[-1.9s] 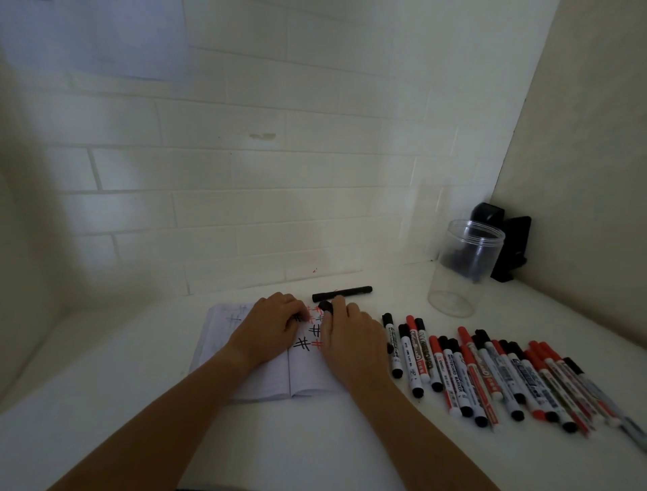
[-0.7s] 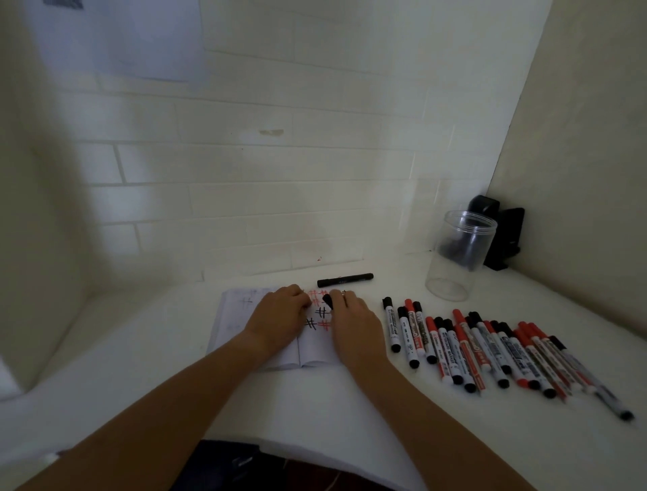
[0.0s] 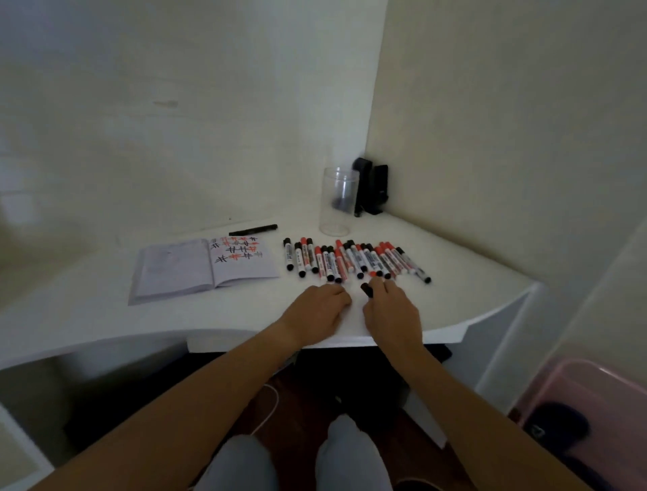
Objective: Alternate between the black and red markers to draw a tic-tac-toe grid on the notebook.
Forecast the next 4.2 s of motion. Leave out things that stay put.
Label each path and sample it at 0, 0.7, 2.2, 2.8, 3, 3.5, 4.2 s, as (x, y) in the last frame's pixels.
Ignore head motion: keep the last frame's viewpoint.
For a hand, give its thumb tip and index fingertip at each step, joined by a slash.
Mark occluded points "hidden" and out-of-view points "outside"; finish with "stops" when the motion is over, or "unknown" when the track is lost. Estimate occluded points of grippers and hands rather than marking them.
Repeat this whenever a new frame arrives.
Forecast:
black marker: (377, 302) (438, 479) hidden hidden hidden hidden hidden
black marker: (254, 230) (254, 230) (254, 230) (255, 229) (251, 230) (228, 247) (231, 248)
left hand: (339, 309)/(347, 302) (369, 321)/(380, 313) (216, 255)/(225, 256) (235, 231)/(234, 231) (223, 226)/(227, 226) (214, 244)/(227, 245) (218, 246)/(222, 250)
right hand: (373, 297)/(375, 280) (437, 486)/(433, 469) (239, 250)/(238, 248) (242, 248)/(241, 249) (246, 245)/(242, 236) (224, 247)/(227, 246) (225, 249)/(232, 247)

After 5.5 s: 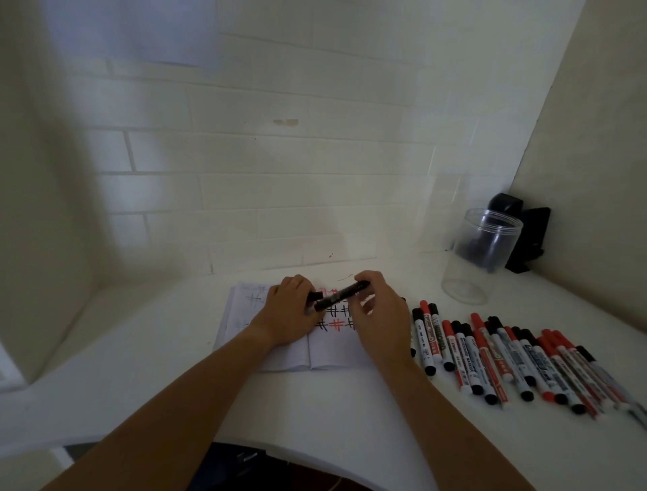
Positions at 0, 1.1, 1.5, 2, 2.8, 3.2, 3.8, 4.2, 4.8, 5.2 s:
black marker: (342, 296) (351, 315) (349, 316) (349, 314) (365, 302) (368, 302) (350, 300) (337, 303) (357, 325) (358, 325)
left hand: (323, 306)/(314, 295) (321, 296)/(316, 301) (319, 304)/(317, 296) (319, 304)/(318, 294) (320, 300)/(324, 292) (315, 297)/(325, 292) (317, 296)/(327, 291) (311, 294)/(323, 286) (314, 305)/(327, 306) (315, 298)/(329, 300)
right hand: (354, 293)/(357, 279) (332, 318)/(342, 326) (332, 319)/(336, 326) (331, 316)/(338, 323) (345, 298)/(351, 303) (347, 296)/(352, 298) (359, 292)/(341, 289) (352, 309)/(344, 299) (325, 302)/(342, 327) (325, 306)/(338, 308)

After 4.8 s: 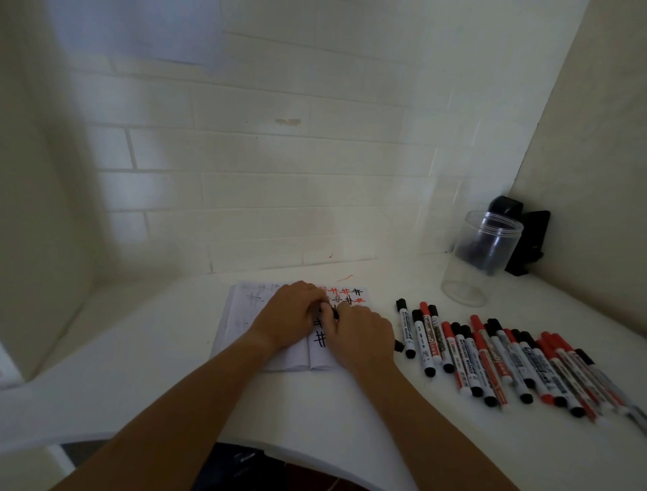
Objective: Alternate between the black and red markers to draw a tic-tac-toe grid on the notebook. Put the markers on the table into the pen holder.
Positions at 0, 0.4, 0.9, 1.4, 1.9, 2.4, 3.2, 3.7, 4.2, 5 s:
black marker: (357, 326) (358, 326) (362, 327) (372, 333) (368, 317) (395, 334) (420, 333) stops
clear plastic pen holder: (481, 258) (481, 258) (481, 258) (481, 258) (481, 258) (481, 258) (481, 258) (484, 258) (411, 247) (390, 277)
left hand: (314, 306)/(327, 306) (315, 298)/(329, 301) (323, 299)/(326, 299) (310, 307)/(325, 309) (318, 307)/(327, 311) (364, 306)/(368, 304) (411, 275)/(419, 272) (497, 270)/(458, 226) (425, 252)/(391, 217) (398, 292)/(369, 256)
right hand: (325, 303)/(341, 327) (325, 307)/(338, 309) (333, 302)/(342, 309) (332, 307)/(355, 326) (356, 321)/(363, 303) (395, 297)/(402, 305) (396, 329)/(410, 318) (409, 323)/(417, 305) (405, 321)/(427, 291) (405, 319)/(423, 295)

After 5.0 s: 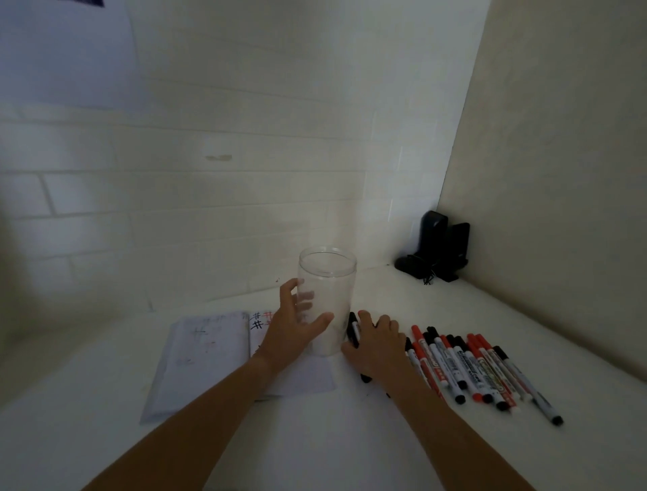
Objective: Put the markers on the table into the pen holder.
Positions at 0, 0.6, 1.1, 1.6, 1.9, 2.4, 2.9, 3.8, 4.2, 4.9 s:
black marker: (357, 350) (361, 349) (378, 325) (372, 226) (330, 240) (322, 320) stops
clear plastic pen holder: (326, 301) (325, 301) (324, 301) (326, 302) (323, 304) (321, 304) (321, 302) (323, 302) (323, 301) (356, 324)
bunch of red and black markers: (371, 347) (368, 342) (373, 310) (376, 210) (337, 227) (329, 261) (344, 260) (332, 293) (344, 328) (344, 328)
left hand: (333, 315)/(306, 282) (331, 319)/(304, 286) (330, 320)/(305, 278) (332, 322)/(310, 282) (332, 322)/(310, 283) (331, 322)/(314, 286) (328, 325)/(312, 290) (330, 325)/(312, 287) (333, 325)/(312, 286) (366, 366)/(344, 314)
right hand: (345, 337)/(362, 312) (349, 333)/(367, 319) (355, 310)/(367, 303) (358, 198)/(369, 184) (318, 217)/(324, 209) (312, 231)/(313, 232) (337, 205)/(336, 217) (316, 241)/(327, 251) (337, 251)/(334, 254) (387, 359)/(419, 339)

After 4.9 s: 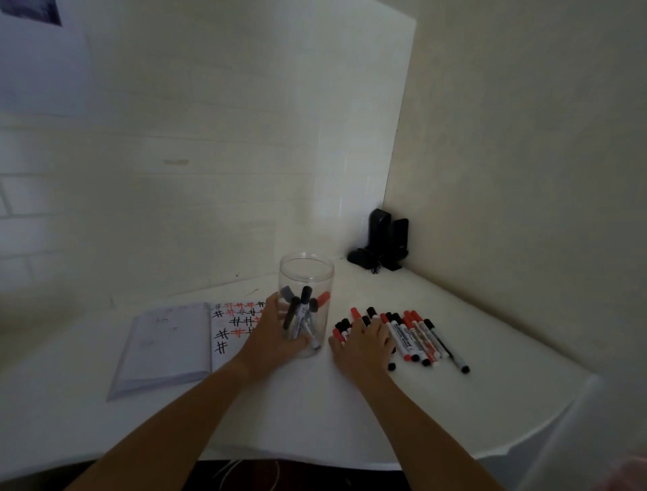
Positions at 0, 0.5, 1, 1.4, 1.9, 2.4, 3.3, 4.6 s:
clear plastic pen holder: (304, 305) (304, 305) (305, 306) (305, 305) (303, 306) (302, 305) (303, 305) (339, 310)
bunch of red and black markers: (361, 340) (357, 346) (360, 334) (368, 244) (319, 229) (303, 261) (336, 319) (336, 319)
bunch of red and black markers: (406, 338) (406, 338) (406, 338) (406, 338) (406, 338) (406, 338) (406, 338) (386, 342)
left hand: (313, 339)/(294, 297) (314, 339)/(292, 294) (314, 338)/(293, 297) (314, 336)/(296, 299) (310, 337)/(296, 300) (312, 333)/(298, 298) (310, 340)/(296, 299) (345, 346)/(330, 305)
right hand: (333, 334)/(361, 316) (337, 339)/(366, 321) (338, 334)/(352, 329) (358, 232)/(363, 236) (295, 218)/(307, 216) (278, 258)/(299, 263) (319, 267)/(307, 249) (360, 336)/(392, 325)

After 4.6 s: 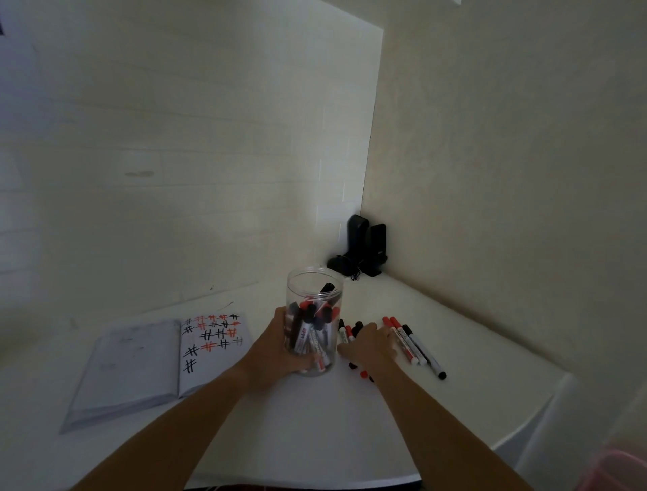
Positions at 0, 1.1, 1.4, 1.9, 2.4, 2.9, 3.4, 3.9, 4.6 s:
clear plastic pen holder: (312, 321) (308, 322) (307, 323) (306, 322) (305, 322) (305, 321) (306, 323) (308, 321) (343, 324)
bunch of red and black markers: (364, 350) (366, 226) (322, 247) (315, 272) (309, 286) (314, 298) (312, 310) (343, 326) (343, 326)
left hand: (319, 358)/(304, 316) (313, 357)/(297, 311) (313, 359)/(298, 312) (315, 361)/(298, 314) (315, 360)/(298, 314) (315, 360)/(297, 313) (315, 362)/(298, 314) (316, 362)/(298, 312) (351, 367)/(332, 318)
right hand: (337, 346)/(369, 333) (352, 212)/(358, 213) (300, 236)/(308, 240) (302, 255)/(315, 267) (294, 262)/(302, 266) (322, 264)/(323, 278) (319, 277)/(307, 272) (308, 275)/(305, 261) (386, 336)/(419, 331)

